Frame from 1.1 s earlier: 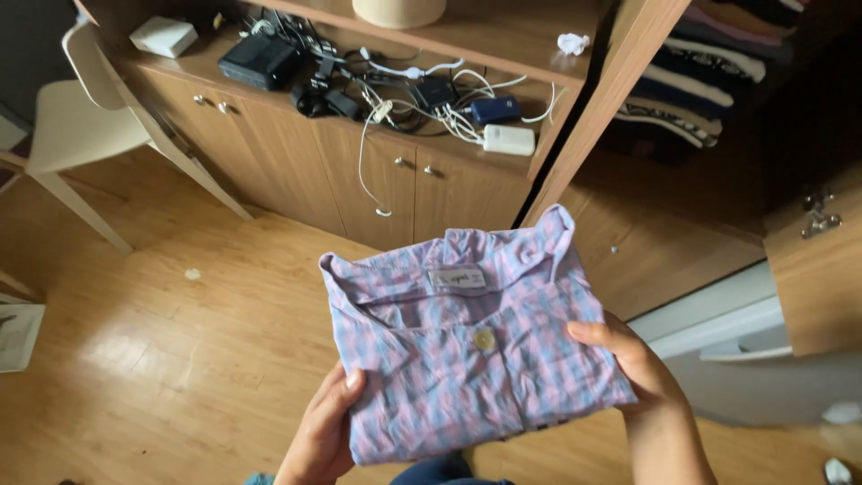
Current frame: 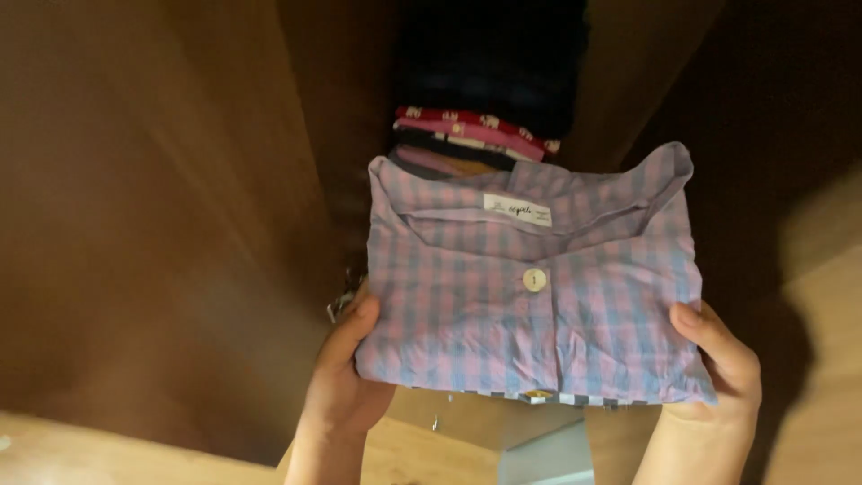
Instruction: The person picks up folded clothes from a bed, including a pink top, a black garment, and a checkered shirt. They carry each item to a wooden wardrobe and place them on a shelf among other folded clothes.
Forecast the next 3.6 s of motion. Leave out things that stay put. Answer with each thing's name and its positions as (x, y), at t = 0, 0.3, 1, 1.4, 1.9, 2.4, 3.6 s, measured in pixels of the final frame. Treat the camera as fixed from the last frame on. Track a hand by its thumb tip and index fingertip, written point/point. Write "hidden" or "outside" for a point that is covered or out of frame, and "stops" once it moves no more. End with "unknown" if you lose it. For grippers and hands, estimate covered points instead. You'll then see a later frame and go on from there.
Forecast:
folded pink-blue plaid top with black-white checkered shirt: (533, 290) (548, 133) (523, 46) (513, 77) (517, 81) (522, 77) outside
left hand: (366, 301)/(400, 261) (424, 127)/(428, 84) (431, 13)/outside (459, 55)/(457, 11) (514, 67)/(515, 43) (520, 67)/(510, 43) (492, 120)/(488, 82)
right hand: (671, 310)/(635, 259) (672, 163)/(650, 147) (592, 76)/(585, 70) (585, 78)/(647, 9) (522, 91)/(524, 61) (526, 84)/(525, 53) (509, 124)/(509, 76)

